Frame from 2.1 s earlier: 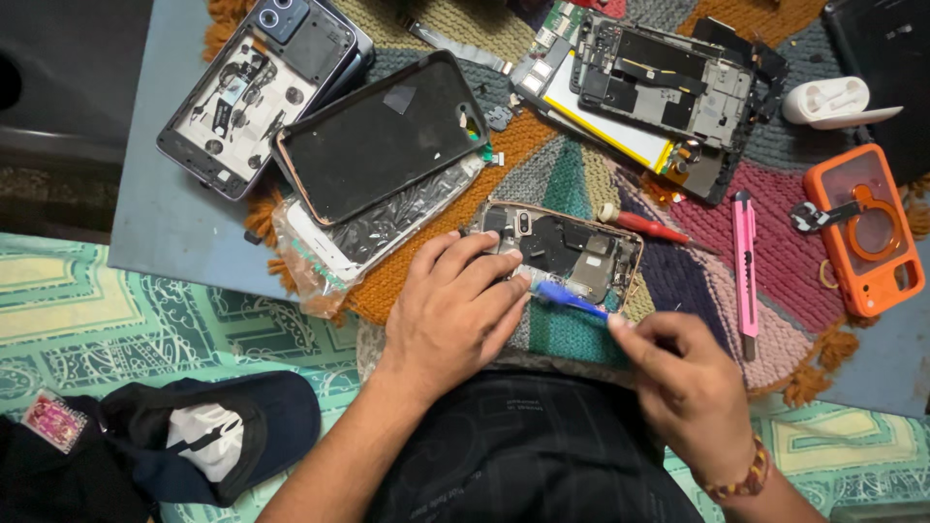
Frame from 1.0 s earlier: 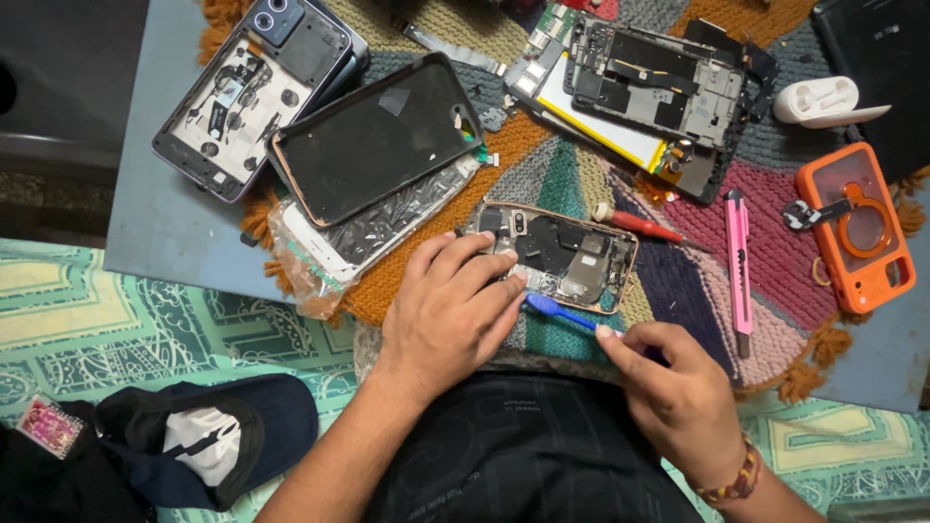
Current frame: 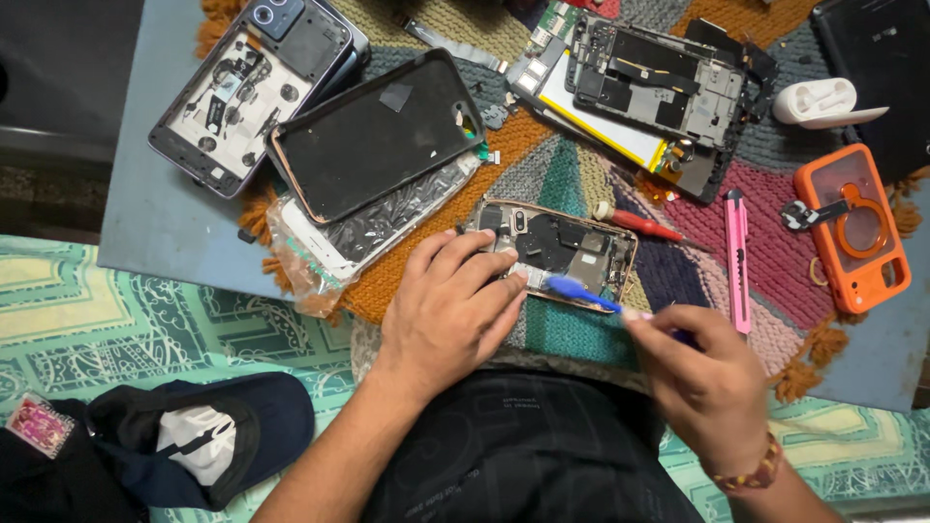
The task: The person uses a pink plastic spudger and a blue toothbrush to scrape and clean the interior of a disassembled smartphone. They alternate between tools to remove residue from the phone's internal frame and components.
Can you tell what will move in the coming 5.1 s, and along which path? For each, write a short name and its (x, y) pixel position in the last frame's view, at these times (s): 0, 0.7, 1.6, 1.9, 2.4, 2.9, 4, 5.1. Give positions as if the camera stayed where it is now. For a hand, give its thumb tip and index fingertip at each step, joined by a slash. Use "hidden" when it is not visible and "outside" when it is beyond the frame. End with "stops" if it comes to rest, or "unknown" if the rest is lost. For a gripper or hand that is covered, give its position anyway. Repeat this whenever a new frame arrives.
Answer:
blue and pink toothbrush: (616, 308) (601, 311) (652, 306) (651, 312) (741, 279) (792, 261) stops
pink utility knife: (737, 270) (737, 270) (737, 270) (737, 270) (737, 270) (737, 270) (654, 353) (634, 367)
right hand: (641, 344)/(631, 318) (641, 353)/(613, 319) (669, 346)/(667, 315) (667, 351)/(667, 319) (732, 309)/(747, 289) (721, 302)/(744, 285) (611, 343)/(627, 338) (590, 353)/(609, 348)

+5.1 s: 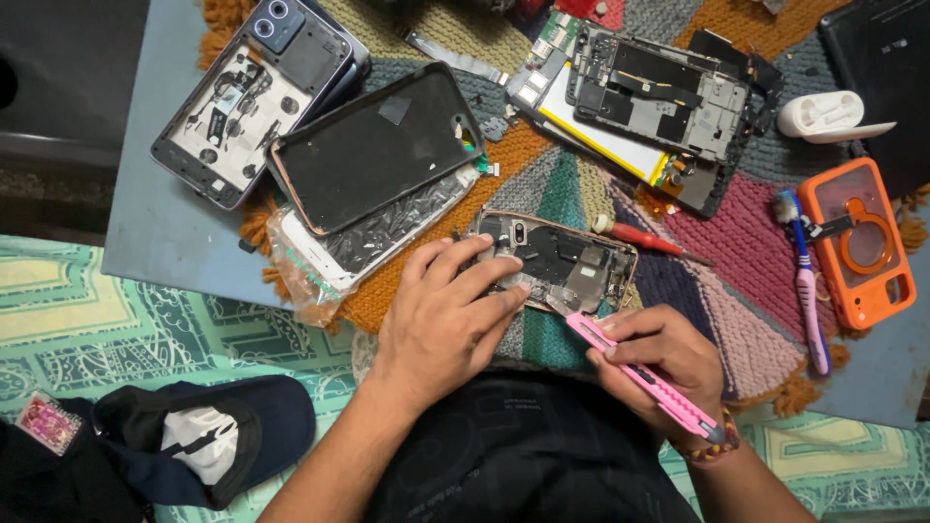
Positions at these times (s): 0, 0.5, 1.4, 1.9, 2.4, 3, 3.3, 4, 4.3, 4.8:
pink utility knife: (639, 373) (628, 369) (625, 361) (627, 361) (622, 360) (636, 359) stops
right hand: (594, 358)/(614, 354) (584, 360)/(599, 350) (581, 348)/(599, 343) (582, 350)/(599, 341) (579, 352)/(595, 342) (593, 346)/(609, 338) (596, 346)/(611, 340) (596, 348)/(614, 341) (595, 348)/(613, 341) (592, 352)/(605, 344)

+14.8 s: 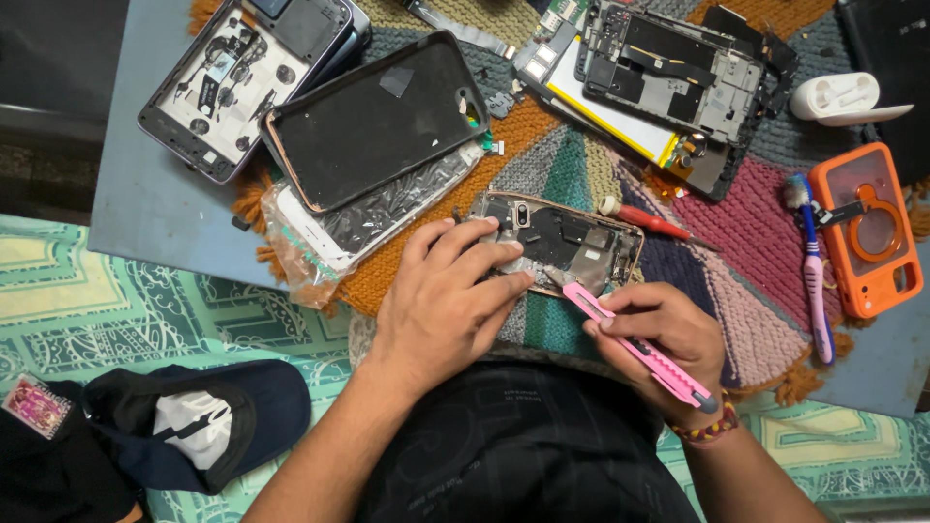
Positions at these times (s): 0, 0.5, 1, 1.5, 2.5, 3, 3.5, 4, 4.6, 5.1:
pink utility knife: (636, 343) (646, 342) (643, 344) (642, 337) (647, 336) (639, 341) (647, 337) (669, 327) (625, 347) (636, 341)
right hand: (595, 335)/(610, 327) (601, 334)/(615, 325) (600, 337)/(617, 329) (597, 334)/(616, 318) (604, 333)/(621, 318) (598, 337)/(617, 326) (601, 336)/(619, 322) (626, 319)/(648, 306) (577, 339)/(598, 326) (593, 331)/(612, 321)

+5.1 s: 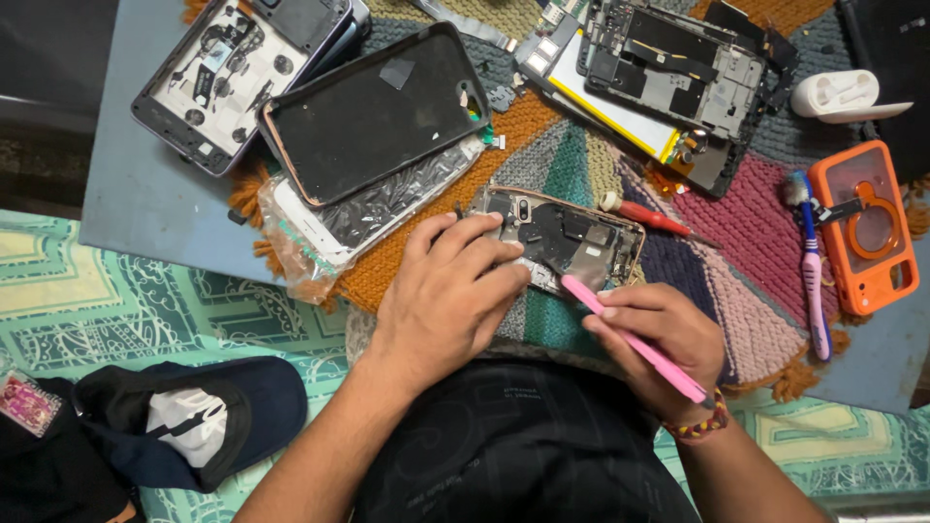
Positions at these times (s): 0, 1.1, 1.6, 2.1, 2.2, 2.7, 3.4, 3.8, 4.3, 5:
pink utility knife: (635, 340) (632, 348) (637, 348) (641, 348) (638, 346) (633, 345) (641, 348) (736, 345) (744, 252) (743, 259)
left hand: (515, 293)/(527, 274) (520, 289)/(535, 257) (519, 289)/(533, 259) (519, 288)/(533, 258) (519, 289)/(534, 259) (519, 289)/(534, 259) (519, 295)/(537, 270) (523, 291)/(547, 247) (528, 295)/(551, 253) (527, 300)/(562, 266)
right hand: (592, 329)/(612, 320) (590, 343)/(601, 331) (593, 336)/(606, 329) (595, 334)/(610, 327) (593, 334)/(607, 327) (591, 336)/(603, 328) (600, 331)/(613, 325) (750, 314)/(716, 323) (729, 250)/(771, 228) (785, 263)/(817, 248)

